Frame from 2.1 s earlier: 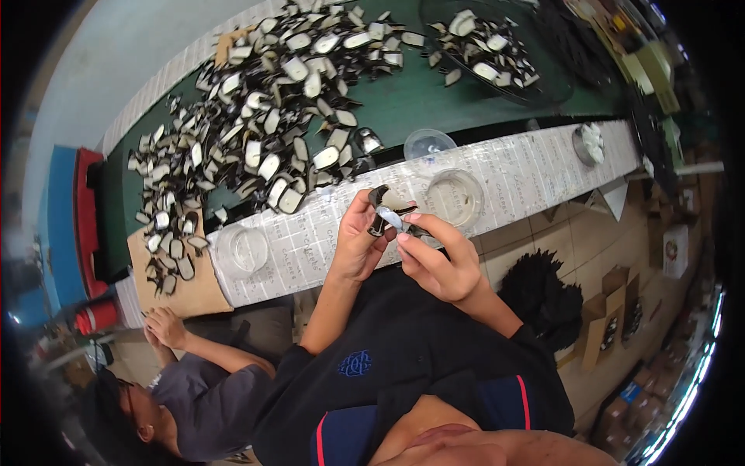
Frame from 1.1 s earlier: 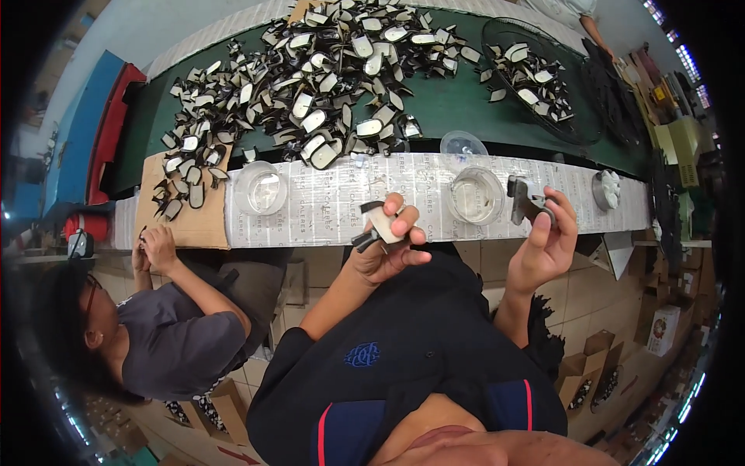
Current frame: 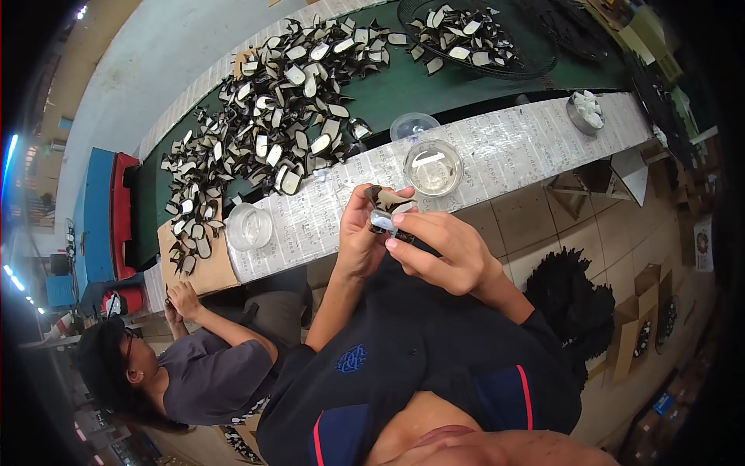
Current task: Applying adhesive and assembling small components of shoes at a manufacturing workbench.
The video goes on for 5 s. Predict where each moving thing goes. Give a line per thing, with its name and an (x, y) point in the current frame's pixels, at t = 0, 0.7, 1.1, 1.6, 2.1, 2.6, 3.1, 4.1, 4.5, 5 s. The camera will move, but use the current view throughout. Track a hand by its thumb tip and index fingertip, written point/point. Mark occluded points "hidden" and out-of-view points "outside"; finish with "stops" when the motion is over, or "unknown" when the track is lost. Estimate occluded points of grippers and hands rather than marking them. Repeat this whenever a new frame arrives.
small metal tool: (396, 232) (455, 175) (462, 168) (506, 178) (485, 157) (453, 170) (421, 170) (394, 183) stops
black shoe heel: (388, 206) (326, 236) (355, 161) hidden hidden hidden hidden hidden hidden hidden
black shoe heel: hidden hidden hidden hidden (326, 102) (364, 173) (375, 181) (385, 184) stops
left hand: (380, 218)/(381, 192) (341, 240)/(323, 221) (342, 175)/(347, 163) (404, 46)/(395, 40) (341, 113)/(336, 108) (370, 190)/(365, 178) (369, 185)/(367, 175) (377, 193)/(378, 180) stops
right hand: (407, 254)/(399, 240) (474, 178)/(475, 165) (485, 163)/(479, 154) (529, 176)/(526, 166) (506, 157)/(503, 150) (472, 166)/(470, 159) (437, 175)/(437, 164) (400, 206)/(397, 188) (400, 209)/(395, 191) (410, 202)/(409, 183)

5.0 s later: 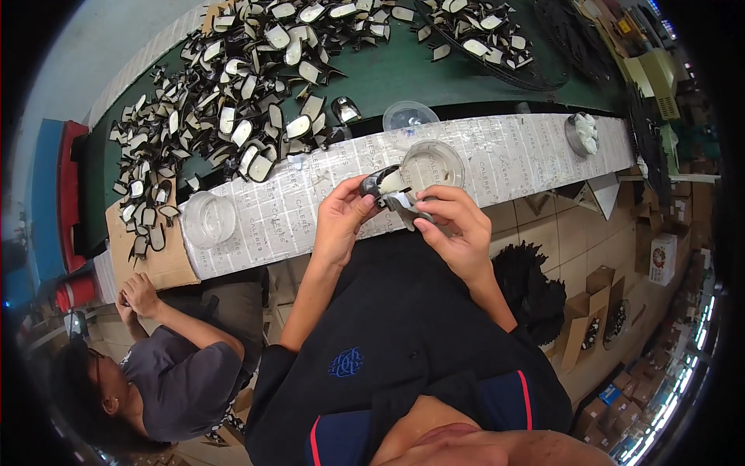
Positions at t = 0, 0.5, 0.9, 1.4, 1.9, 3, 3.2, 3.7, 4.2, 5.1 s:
small metal tool: (405, 205) (404, 195) (417, 179) (429, 182) (405, 197) (413, 191) (431, 184) (470, 173) (474, 147) (471, 148)
black shoe heel: (382, 185) (385, 188) (390, 188) (387, 189) (384, 189) (383, 186) (385, 187) (341, 214) (325, 156) hidden
left hand: (370, 197)/(370, 178) (379, 200)/(376, 180) (382, 201)/(377, 182) (370, 198)/(375, 183) (372, 195)/(377, 184) (368, 191)/(373, 181) (366, 193)/(371, 183) (339, 220)/(363, 189) (319, 169)/(328, 152) (280, 88)/(260, 65)
right hand: (417, 223)/(422, 204) (413, 211)/(415, 195) (420, 200)/(422, 184) (438, 197)/(445, 180) (411, 213)/(416, 195) (416, 209)/(423, 193) (433, 199)/(442, 184) (480, 179)/(488, 166) (491, 150)/(487, 145) (481, 148)/(480, 143)

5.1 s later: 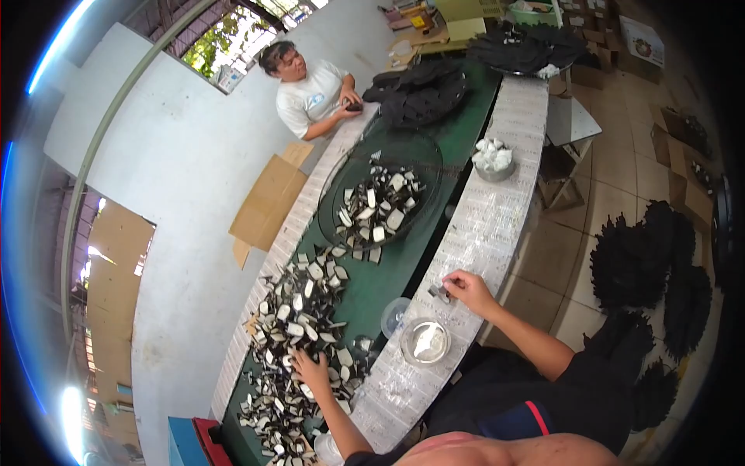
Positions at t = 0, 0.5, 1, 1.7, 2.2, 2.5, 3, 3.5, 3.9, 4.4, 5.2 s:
small metal tool: (441, 291) (441, 291) (441, 293) (446, 290) (448, 284) (417, 310) (394, 384) (393, 388) (399, 388) (395, 385) (394, 372)
black shoe heel: hidden hidden (297, 370) (365, 400) (381, 389) (382, 381) (390, 380) (389, 383) (392, 381) (396, 379) (400, 377)
left hand: (322, 355)/(300, 350) (326, 367)/(319, 363) (304, 376)/(301, 370) (371, 401)/(360, 394) (385, 396)/(373, 388) (383, 392)/(375, 380) (391, 389)/(391, 378) (389, 391)/(391, 381) (390, 388)/(394, 379) (397, 388)/(398, 378) (398, 387)/(399, 377)
right hand: (445, 284)/(444, 280) (445, 283)/(443, 281) (445, 285)/(444, 283) (452, 281)/(450, 278) (456, 273)/(452, 270) (428, 311)/(421, 302) (410, 393)/(393, 389) (409, 395)/(394, 389) (412, 391)/(402, 383) (410, 388)/(396, 383) (407, 377)/(395, 371)

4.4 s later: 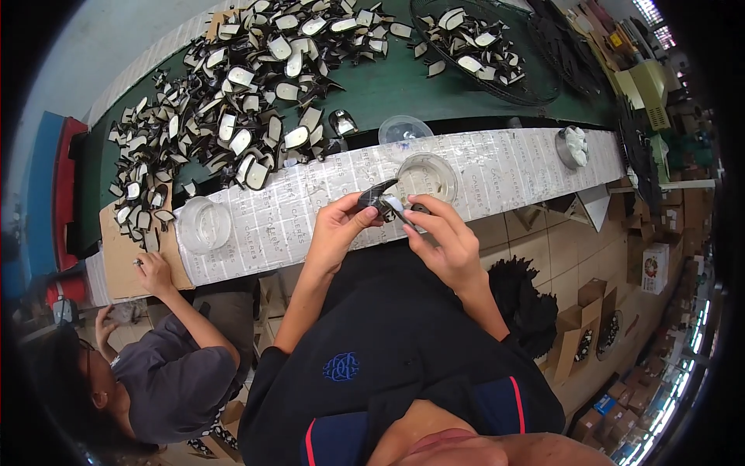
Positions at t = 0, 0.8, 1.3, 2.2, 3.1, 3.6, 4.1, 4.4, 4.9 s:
small metal tool: (402, 211) (413, 195) (419, 198) (424, 191) (463, 199) (456, 200) (461, 201) (456, 214) (415, 233)
black shoe heel: (380, 199) (386, 200) (378, 197) (375, 197) (399, 245) (397, 239) (389, 228) (388, 225) (382, 221)
left hand: (374, 210)/(379, 198) (376, 210)/(381, 200) (364, 202)/(375, 199) (357, 198)/(371, 200) (372, 241)/(396, 241) (377, 234)/(396, 238) (367, 217)/(386, 226) (371, 215)/(387, 224) (372, 217)/(384, 219)
right hand: (411, 228)/(413, 211) (417, 213)/(422, 197) (429, 211)/(437, 193) (429, 205)/(436, 185) (475, 208)/(482, 191) (468, 208)/(475, 191) (471, 210)/(480, 191) (467, 225)/(479, 204) (424, 247)/(434, 220)

